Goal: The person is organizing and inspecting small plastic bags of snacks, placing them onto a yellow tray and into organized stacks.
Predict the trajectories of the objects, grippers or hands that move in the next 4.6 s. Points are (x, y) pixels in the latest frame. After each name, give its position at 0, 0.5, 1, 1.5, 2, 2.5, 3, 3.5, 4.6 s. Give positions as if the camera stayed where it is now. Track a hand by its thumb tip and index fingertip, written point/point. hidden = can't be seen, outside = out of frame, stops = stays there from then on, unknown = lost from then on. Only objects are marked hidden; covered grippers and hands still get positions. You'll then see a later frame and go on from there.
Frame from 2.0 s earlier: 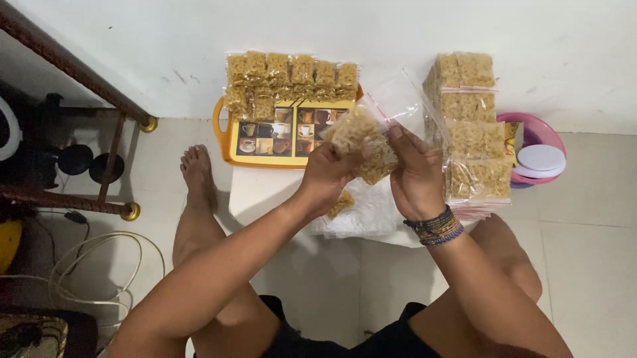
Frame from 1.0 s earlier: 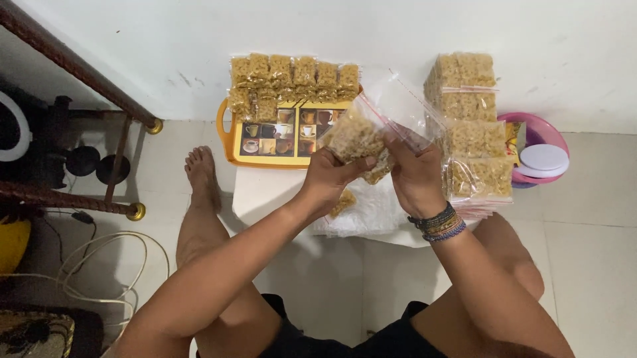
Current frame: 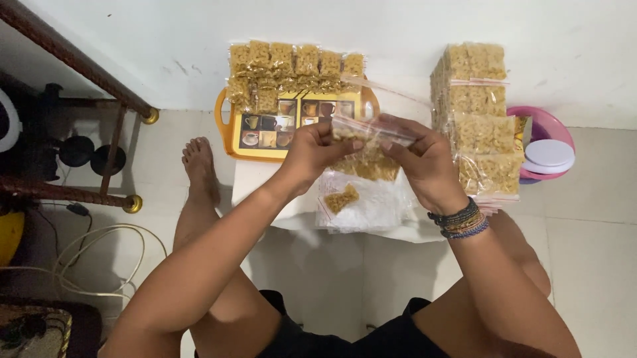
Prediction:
clear bag filled with snack packets: (366, 152) (365, 153) (364, 156) (371, 163) (372, 164) (369, 161) (366, 160) (365, 156) (383, 155)
left hand: (365, 142)/(355, 142) (361, 138)/(351, 140) (349, 130)/(347, 126) (341, 131)/(346, 121) (328, 129)/(338, 127) (343, 139)/(336, 129) (335, 126)/(338, 115) (348, 151)/(346, 150) (361, 173)/(377, 157)
right hand: (383, 144)/(383, 123) (396, 134)/(391, 128) (399, 133)/(391, 125) (419, 139)/(403, 127) (424, 140)/(408, 140) (397, 146)/(412, 143) (398, 153)/(394, 141) (395, 151)/(392, 144) (413, 143)/(402, 147)

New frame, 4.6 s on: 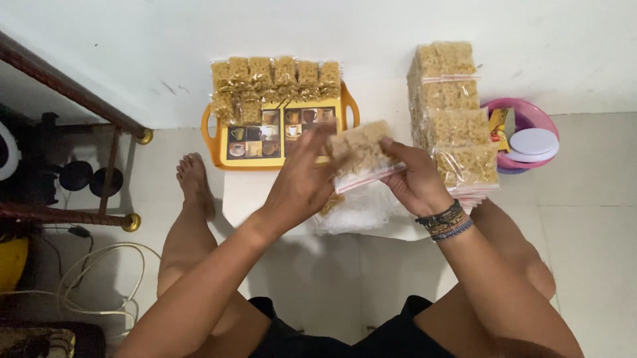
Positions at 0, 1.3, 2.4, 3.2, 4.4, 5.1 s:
clear bag filled with snack packets: (361, 154) (344, 157) (340, 164) (339, 167) (341, 154) (341, 120)
left hand: (338, 172)/(351, 156) (339, 164)/(333, 151) (337, 163)/(332, 150) (331, 159)/(327, 148) (331, 162)/(327, 154) (336, 126)/(329, 117)
right hand: (391, 140)/(381, 145) (359, 148)/(374, 159) (351, 156)/(358, 154) (351, 155)/(356, 154) (358, 157)/(361, 146) (384, 142)/(389, 126)

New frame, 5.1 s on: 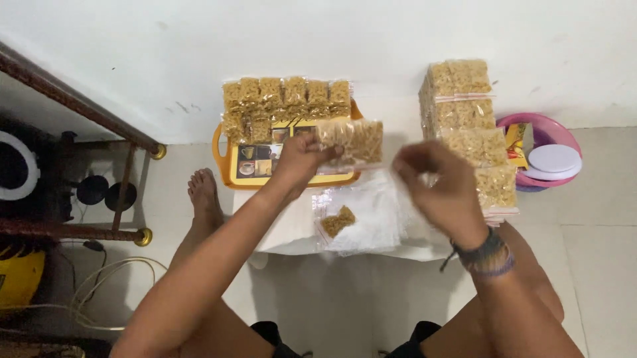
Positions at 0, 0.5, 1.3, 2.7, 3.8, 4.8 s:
clear bag filled with snack packets: (350, 144) (388, 103) (395, 112) (406, 110) (395, 113) (399, 111)
left hand: (345, 150)/(338, 140) (377, 110)/(371, 111) (386, 115)/(377, 113) (402, 123)/(402, 104) (400, 133)/(401, 111) (386, 123)/(381, 116)
right hand: (393, 170)/(398, 154) (351, 295)/(348, 276) (364, 291)/(360, 281) (378, 287)/(367, 272) (374, 277)/(366, 263) (375, 278)/(367, 263)

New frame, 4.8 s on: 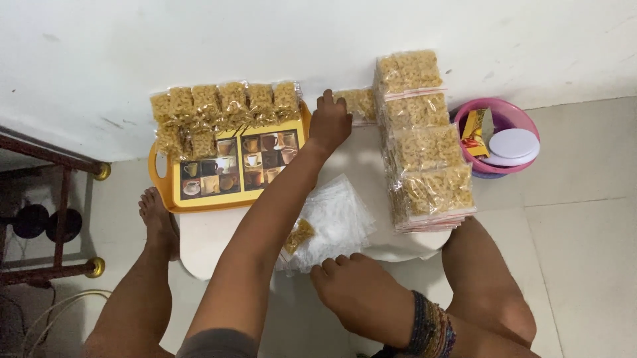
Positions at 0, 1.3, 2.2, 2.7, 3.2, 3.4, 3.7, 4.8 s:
clear plastic bag: hidden (327, 222) (287, 161) (316, 171) (303, 192) (297, 191) (282, 172) (138, 159)
left hand: (346, 116)/(340, 109) (308, 250)/(299, 241) (294, 183)/(297, 176) (297, 197)/(289, 204) (289, 207)/(288, 201) (285, 210)/(285, 202) (270, 196)/(251, 166) (114, 155)/(111, 143)
right hand: (337, 294)/(328, 279) (333, 212)/(334, 209) (337, 176)/(346, 159) (330, 183)/(334, 162) (324, 204)/(322, 196) (310, 216)/(308, 192) (304, 195)/(306, 186) (231, 156)/(234, 149)

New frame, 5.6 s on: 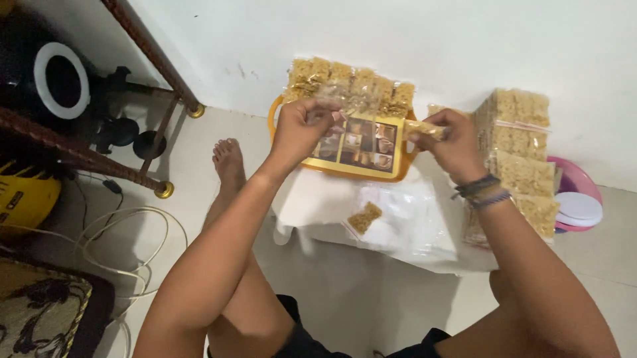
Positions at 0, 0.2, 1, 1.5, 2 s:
clear plastic bag: (356, 102) (389, 110) (403, 160) (403, 176) (406, 168)
small yellow snack packet: (425, 130) (446, 147) (418, 162) (402, 180) (408, 177)
left hand: (339, 116)/(340, 106) (377, 131)/(377, 115) (388, 150)/(387, 142) (402, 155)/(403, 161) (405, 155)/(407, 167)
right hand: (413, 135)/(424, 121) (444, 146)/(454, 138) (440, 155)/(430, 148) (415, 186)/(413, 164) (420, 184)/(422, 168)

